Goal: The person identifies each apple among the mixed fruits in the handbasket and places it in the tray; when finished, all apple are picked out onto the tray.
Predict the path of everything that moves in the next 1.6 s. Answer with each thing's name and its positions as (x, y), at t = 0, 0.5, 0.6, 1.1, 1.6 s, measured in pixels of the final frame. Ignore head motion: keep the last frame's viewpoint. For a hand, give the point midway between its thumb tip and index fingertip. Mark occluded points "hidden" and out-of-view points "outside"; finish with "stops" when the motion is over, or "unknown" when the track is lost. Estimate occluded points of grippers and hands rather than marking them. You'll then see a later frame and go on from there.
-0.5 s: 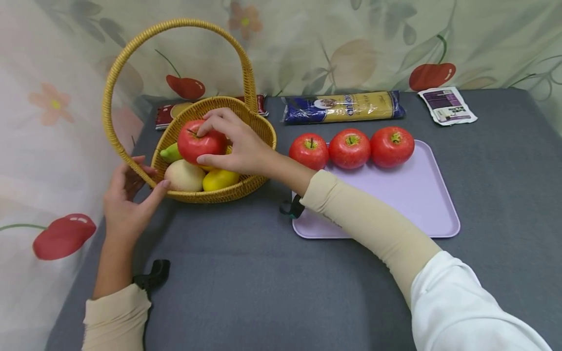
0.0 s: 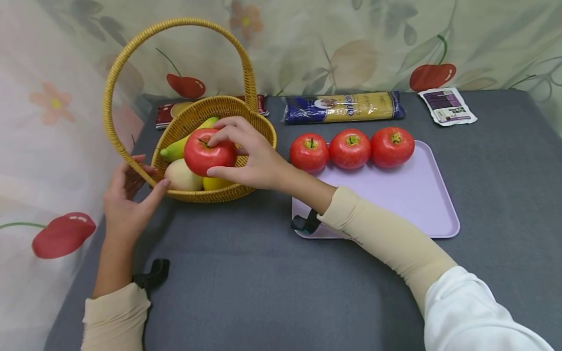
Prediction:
red apple: (210, 152) (235, 167) (242, 170) (275, 182) (307, 195)
right hand: (213, 161) (242, 177) (248, 179) (279, 193) (306, 204)

